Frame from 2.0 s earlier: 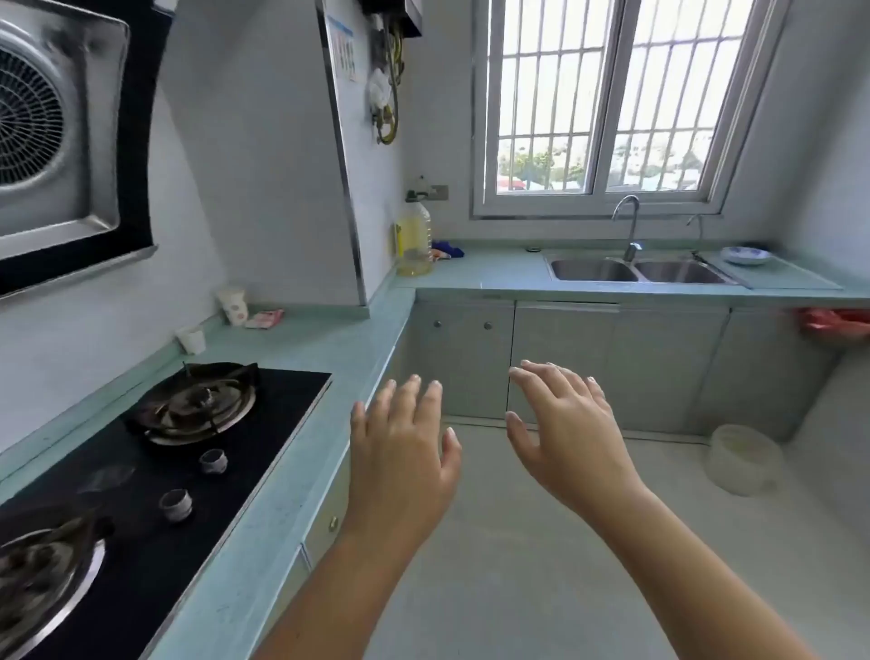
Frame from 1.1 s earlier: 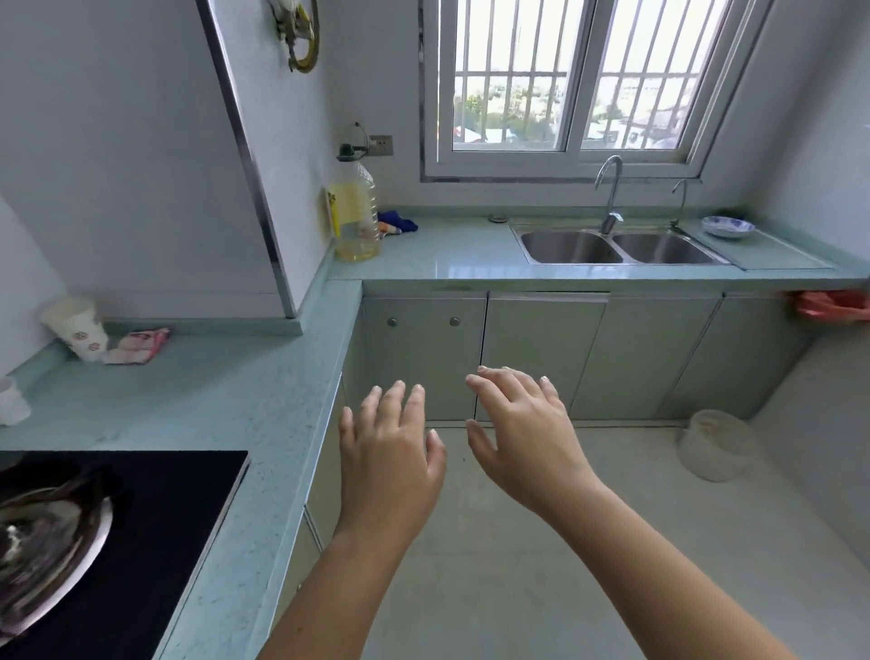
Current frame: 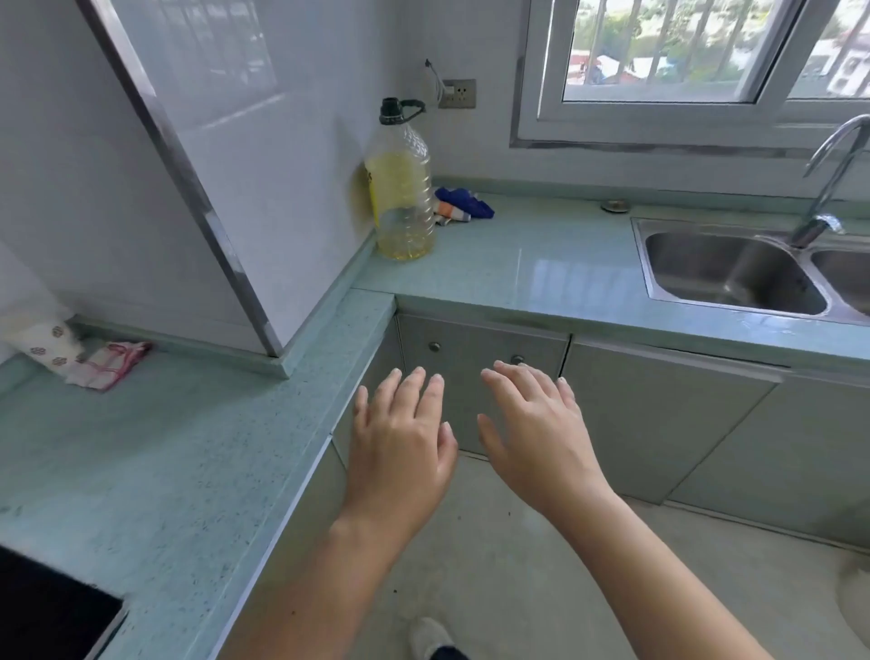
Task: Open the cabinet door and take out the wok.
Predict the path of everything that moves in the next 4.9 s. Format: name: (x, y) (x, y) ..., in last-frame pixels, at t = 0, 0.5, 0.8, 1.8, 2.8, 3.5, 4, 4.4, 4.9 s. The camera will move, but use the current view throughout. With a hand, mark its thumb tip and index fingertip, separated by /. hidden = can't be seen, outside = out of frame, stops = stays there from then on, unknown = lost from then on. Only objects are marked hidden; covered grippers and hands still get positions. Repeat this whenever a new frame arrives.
olive-green cabinet door with silver frame: (294, 544) (294, 544) (294, 544) (294, 544) (294, 544) (293, 583) (322, 564) (330, 570) (347, 589)
left hand: (439, 441)/(431, 390) (348, 345)/(336, 318) (271, 360)/(253, 337) (216, 454)/(179, 457) (303, 488)/(285, 496) (300, 488)/(279, 506) (336, 501)/(311, 527) (348, 512)/(323, 543) (364, 531)/(336, 574)
right hand: (478, 410)/(480, 364) (369, 320)/(369, 292) (292, 343)/(288, 318) (217, 427)/(185, 425) (307, 462)/(282, 465) (305, 466)/(282, 467) (304, 462)/(280, 466) (308, 490)/(277, 493) (307, 506)/(273, 495)

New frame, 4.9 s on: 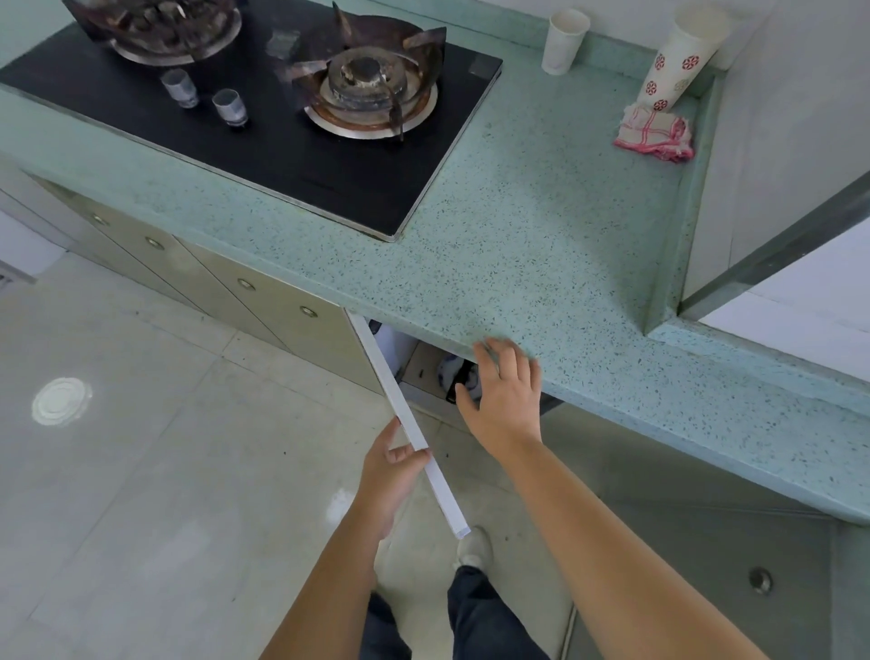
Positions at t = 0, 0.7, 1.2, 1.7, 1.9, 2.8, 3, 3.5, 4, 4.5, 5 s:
olive-green cabinet door with silver frame: (405, 422) (341, 433) (299, 419) (293, 417) (283, 356) stops
black wok with long handle: hidden (463, 347) (463, 347) (463, 347) (463, 347) (463, 347) (463, 347) (463, 347) (466, 378) stops
left hand: (430, 448)/(400, 415) (350, 472)/(318, 422) (318, 458)/(264, 416) (307, 452)/(255, 405) (306, 454)/(259, 410) (414, 409)/(408, 383) (424, 390)/(421, 370) (452, 373)/(446, 358) (463, 378)/(459, 378) (468, 382)/(465, 376) (468, 387)/(469, 375)
right hand: (459, 381)/(477, 341) (452, 378)/(477, 339) (453, 379)/(477, 340) (454, 382)/(476, 341) (453, 383)/(478, 345) (452, 406)/(461, 388) (450, 385)/(461, 369) (460, 366)/(474, 357) (459, 367)/(459, 365) (457, 362)/(452, 368) (455, 360)/(454, 367)

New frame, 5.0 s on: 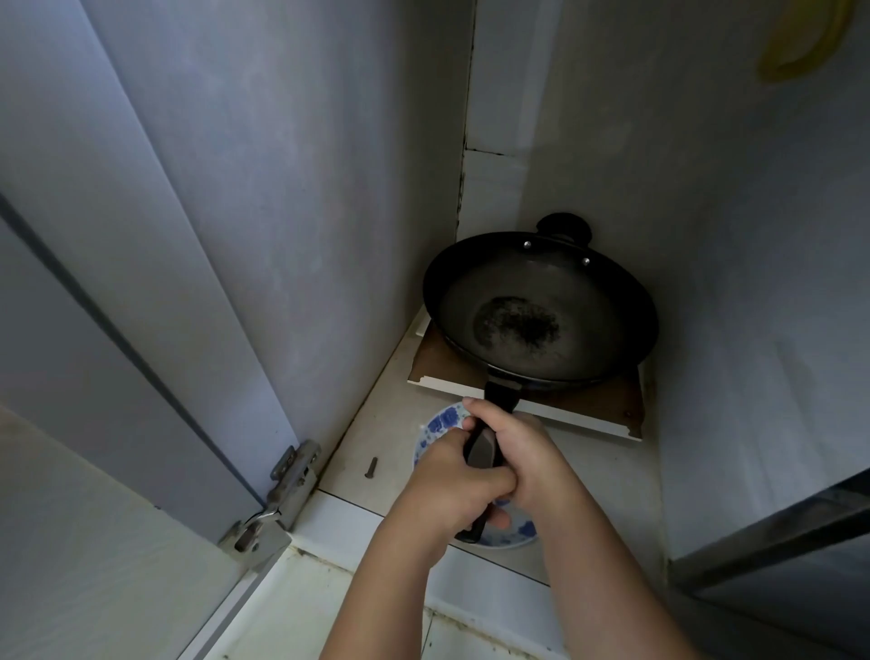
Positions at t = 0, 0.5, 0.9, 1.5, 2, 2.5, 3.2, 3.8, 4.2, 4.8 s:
black wok with long handle: (540, 310) (540, 316) (553, 305) (561, 300) hidden hidden hidden hidden hidden hidden
left hand: (511, 478)/(504, 442) (504, 489)/(502, 452) (498, 486)/(502, 458) (497, 492)/(505, 467) (520, 535)/(517, 502) outside unknown
right hand: (458, 400)/(458, 423) (466, 417)/(468, 431) (464, 414)/(466, 426) (460, 414)/(465, 428) (464, 429)/(471, 443) (403, 620)/outside unknown

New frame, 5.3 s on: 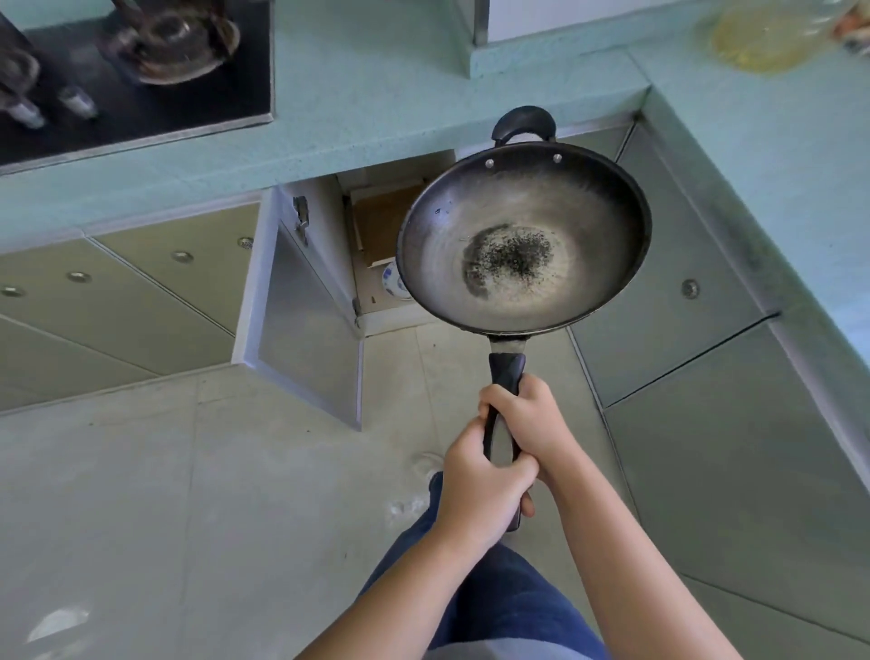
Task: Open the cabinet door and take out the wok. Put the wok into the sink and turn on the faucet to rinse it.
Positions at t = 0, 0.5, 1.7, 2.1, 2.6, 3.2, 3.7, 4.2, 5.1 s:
black wok with long handle: (523, 240) (728, 183) outside outside outside outside outside outside outside
left hand: (522, 464)/(530, 432) (689, 468)/(702, 452) outside outside outside outside outside outside outside
right hand: (484, 400)/(486, 401) (642, 379)/(649, 387) outside outside outside outside outside outside outside

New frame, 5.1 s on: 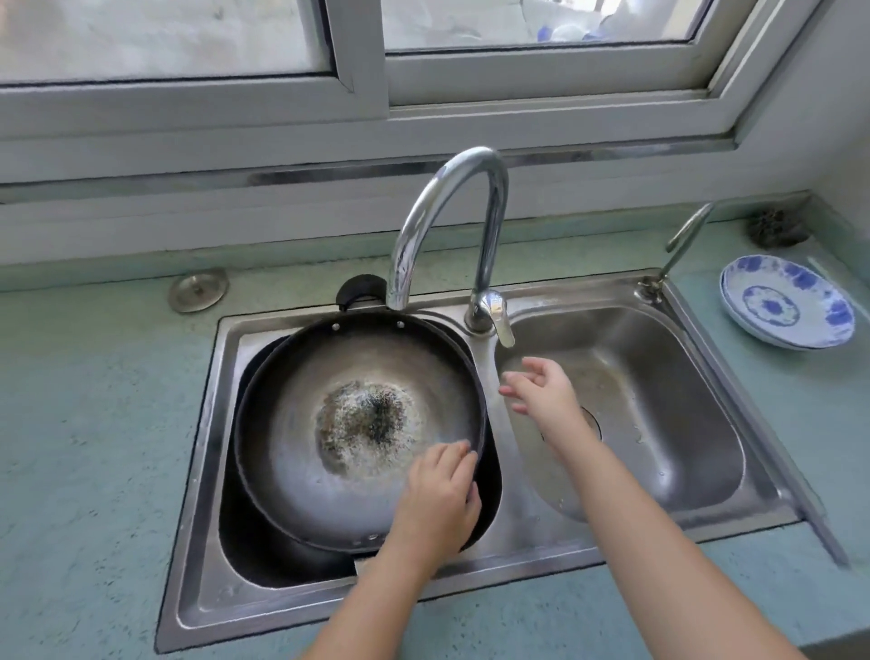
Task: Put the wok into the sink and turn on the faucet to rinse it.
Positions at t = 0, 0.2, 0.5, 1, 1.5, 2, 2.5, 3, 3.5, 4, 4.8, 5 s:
left hand: (462, 489)/(470, 465) (478, 486)/(481, 452) (493, 484)/(493, 450) (491, 487)/(490, 448) (480, 494)/(479, 452) (417, 572)/(409, 520) outside/(363, 614) outside/(368, 640) outside outside outside/(359, 632) outside/(356, 629)
right hand: (509, 375)/(518, 357) (501, 352)/(511, 341) (505, 344)/(506, 336) (503, 336)/(501, 326) (511, 387)/(513, 362) (463, 507)/(468, 465) (409, 643)/(411, 597) outside/(379, 624) outside/(369, 619) outside/(370, 623) outside/(363, 642) outside/(364, 646)

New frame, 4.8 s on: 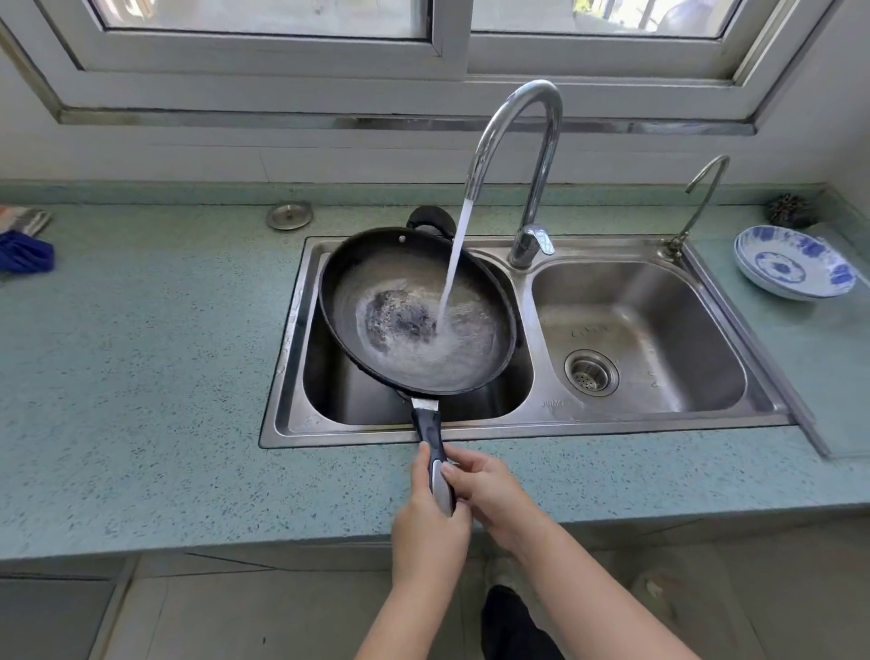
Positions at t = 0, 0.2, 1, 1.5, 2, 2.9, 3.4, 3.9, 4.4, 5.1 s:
black wok with long handle: (417, 312) (416, 306) (423, 321) (433, 307) (432, 298) (430, 298) (448, 293) (439, 295) (430, 298) (428, 298)
left hand: (459, 491)/(421, 438) (463, 488)/(421, 430) (468, 490)/(436, 448) (453, 502)/(432, 451) (449, 501)/(427, 446) (434, 485)/(432, 488) (444, 491)/(445, 488) (456, 472)/(458, 472) (445, 490)/(446, 487) (444, 494)/(445, 488)
right hand: (437, 474)/(422, 453) (439, 472)/(423, 451) (439, 477)/(431, 456) (432, 449)/(413, 456) (426, 424)/(397, 428) (417, 428)/(410, 436) (433, 422)/(433, 428) (436, 411)/(442, 413) (419, 417)/(436, 414) (408, 418)/(432, 414)

